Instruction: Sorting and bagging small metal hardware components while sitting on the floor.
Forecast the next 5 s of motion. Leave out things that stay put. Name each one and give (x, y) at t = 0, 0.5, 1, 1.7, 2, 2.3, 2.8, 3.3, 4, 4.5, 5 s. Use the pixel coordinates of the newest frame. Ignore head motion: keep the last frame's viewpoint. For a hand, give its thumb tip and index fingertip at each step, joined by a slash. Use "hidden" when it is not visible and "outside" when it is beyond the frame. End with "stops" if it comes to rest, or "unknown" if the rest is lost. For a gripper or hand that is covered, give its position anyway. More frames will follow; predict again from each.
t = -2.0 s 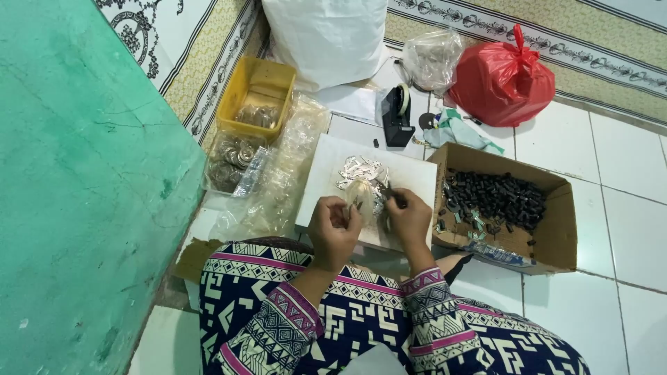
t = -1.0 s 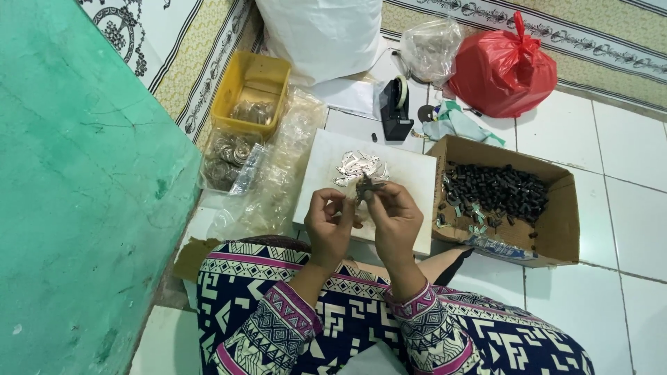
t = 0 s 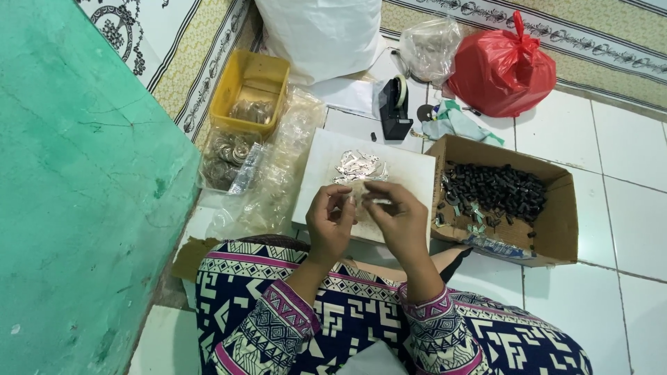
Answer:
small clear plastic bag: (357, 198) (331, 192) (312, 175) (364, 196) (362, 194) (353, 192) (359, 189) (360, 195) (359, 196) (356, 196) (329, 188)
bunch of flat metal pieces: (361, 166) (361, 166) (355, 167) (367, 182) (372, 188) (376, 195) (382, 183) (389, 182) (362, 195) hidden hidden
left hand: (351, 199)/(350, 193) (319, 199)/(311, 201) (304, 185)/(300, 189) (359, 208)/(359, 212) (355, 205)/(348, 195) (352, 200)/(340, 179) (357, 198)/(346, 172) (357, 201)/(351, 174) (358, 203)/(356, 180) (356, 201)/(353, 181) (315, 184)/(311, 169)
right hand: (364, 203)/(367, 184) (364, 194)/(368, 181) (332, 177)/(345, 156) (368, 193)/(375, 187) (363, 193)/(372, 175) (371, 196)/(372, 189) (383, 185)/(388, 177) (393, 180)/(401, 171) (364, 204)/(369, 190) (361, 207)/(365, 188) (376, 228)/(388, 190)

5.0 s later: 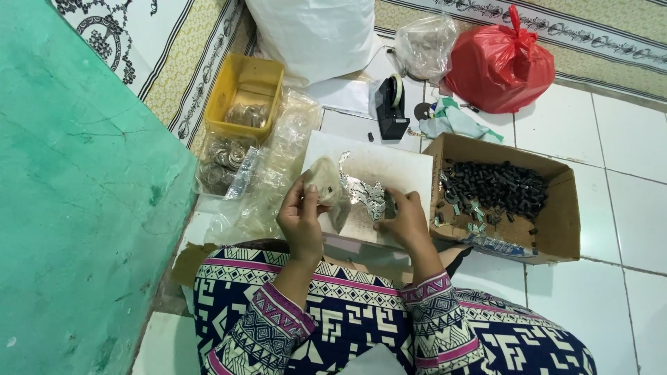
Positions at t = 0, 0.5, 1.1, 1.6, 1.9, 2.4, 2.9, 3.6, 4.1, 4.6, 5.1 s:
small clear plastic bag: (327, 190) (346, 190) (353, 189) (354, 191) (357, 191) (361, 193) (357, 193) (368, 183) (371, 191) (409, 199) (412, 200)
bunch of flat metal pieces: (373, 198) (369, 192) (375, 191) (374, 192) (380, 193) (386, 175) (365, 182) (367, 176) hidden hidden hidden
left hand: (313, 186)/(308, 171) (340, 194)/(334, 177) (350, 200)/(344, 182) (351, 201)/(346, 183) (352, 201)/(345, 183) (353, 202)/(348, 182) (351, 181)/(352, 174) (355, 168)/(359, 165) (372, 184)/(377, 178) (361, 201)/(349, 172) (367, 205)/(362, 178)
right hand: (376, 228)/(388, 189) (358, 210)/(363, 181) (366, 207)/(375, 173) (364, 203)/(371, 188) (370, 201)/(375, 193) (397, 172)/(406, 171) (365, 189)/(372, 182) (375, 183)/(375, 173) (368, 185)/(369, 184) (430, 186)/(427, 186) (432, 187)/(428, 189)

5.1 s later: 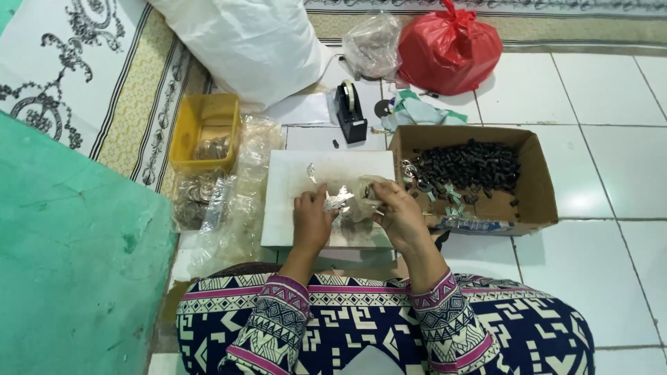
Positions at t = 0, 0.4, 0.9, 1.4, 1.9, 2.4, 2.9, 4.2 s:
bunch of flat metal pieces: (333, 201) (336, 198) (331, 196) (334, 169) (353, 181) hidden hidden hidden
left hand: (336, 212)/(325, 187) (338, 212)/(327, 191) (330, 208)/(324, 198) (350, 179)/(333, 171) (368, 190)/(354, 178) (310, 181)/(317, 177) (337, 212)/(320, 186) (334, 197)/(326, 185)

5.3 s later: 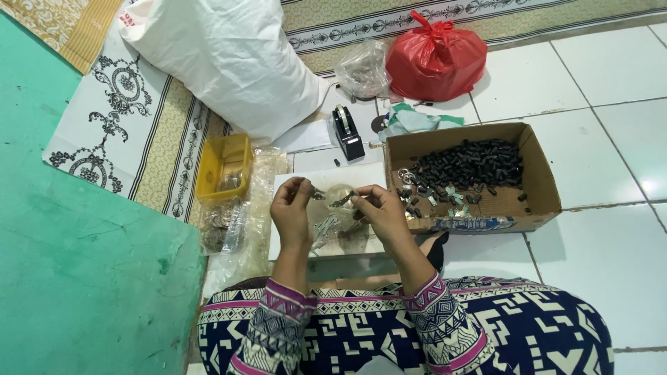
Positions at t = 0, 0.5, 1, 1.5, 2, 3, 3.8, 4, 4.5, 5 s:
bunch of flat metal pieces: (316, 193) (344, 196) hidden hidden hidden hidden hidden hidden hidden hidden
bunch of flat metal pieces: (325, 226) (325, 226) (325, 226) (325, 226) (331, 222) (332, 224) (335, 223) (332, 221) (304, 202) (339, 207)
left hand: (310, 182)/(305, 179) (352, 200)/(341, 200) (327, 201)/(328, 185) (321, 243)/(300, 229) (339, 234)/(327, 209) (335, 235)/(315, 221) (338, 235)/(330, 229) (333, 233)/(328, 227) (301, 215)/(297, 203) (331, 209)/(332, 207)
right hand: (351, 199)/(352, 194) (352, 202)/(352, 197) (354, 199)/(353, 194) (357, 200)/(355, 194) (365, 203)/(365, 195) (368, 203)/(367, 194) (362, 205)/(362, 197) (361, 205)/(361, 197) (359, 204)/(359, 197) (355, 206)/(354, 199)

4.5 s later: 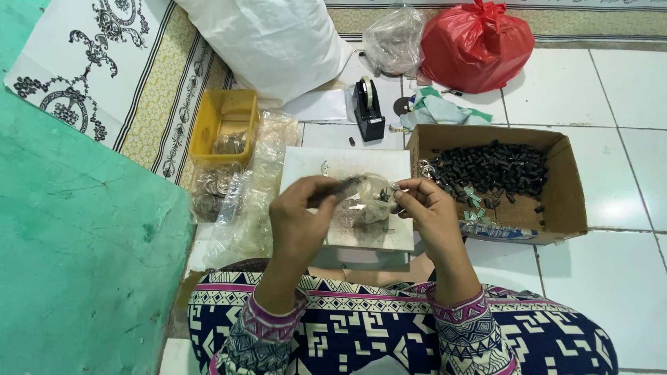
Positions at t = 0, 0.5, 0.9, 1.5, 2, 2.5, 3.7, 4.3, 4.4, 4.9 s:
small clear plastic bag: (374, 199) (379, 202) (377, 201) (380, 194) (389, 198) (364, 201) (299, 197) (312, 190) (313, 191) (319, 191)
bunch of flat metal pieces: (347, 185) (378, 195) hidden hidden hidden hidden hidden hidden hidden hidden
bunch of flat metal pieces: hidden hidden hidden (358, 199) (358, 199) hidden hidden (346, 219) (351, 219) (358, 217)
left hand: (336, 197)/(337, 185) (367, 196)/(369, 194) (365, 196)/(365, 198) (340, 197)/(329, 192) (329, 242)/(322, 236) (343, 192)/(345, 196) (288, 189)/(291, 193) (303, 192)/(306, 196) stops
right hand: (397, 196)/(396, 187) (393, 197)/(391, 188) (390, 199)/(390, 189) (399, 197)/(398, 187) (412, 202)/(411, 191) (383, 199)/(382, 189) (333, 197)/(318, 179) (365, 221)/(359, 209) (366, 221)/(364, 209) (370, 224)/(374, 210)

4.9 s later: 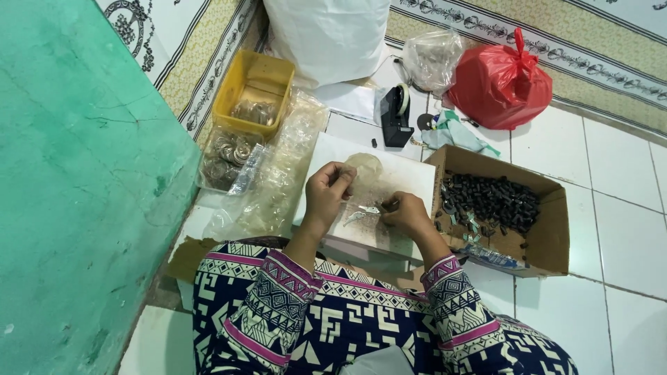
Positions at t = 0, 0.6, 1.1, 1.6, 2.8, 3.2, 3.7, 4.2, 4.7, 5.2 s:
small clear plastic bag: (364, 174) (376, 176) (371, 173) (371, 173) (372, 172) (371, 170) (371, 170) (371, 170) (369, 161) (368, 159)
bunch of flat metal pieces: (370, 209) (375, 212) (374, 204) (366, 207) (357, 212) (355, 210) (357, 212) (358, 210) (383, 204) (386, 153)
left hand: (353, 172)/(353, 177) (364, 168)/(361, 174) (359, 165)/(356, 172) (359, 166)/(356, 172) (358, 166)/(357, 172) (358, 165)/(355, 170) (358, 165)/(355, 172) (359, 165)/(357, 172) (355, 163)/(350, 161) (359, 163)/(354, 160)
right hand: (383, 219)/(387, 207) (382, 221)/(384, 208) (377, 213)/(378, 202) (365, 217)/(369, 204) (357, 223)/(355, 211) (358, 222)/(354, 208) (357, 226)/(355, 213) (356, 223)/(354, 209) (388, 198)/(388, 193) (395, 144)/(401, 129)

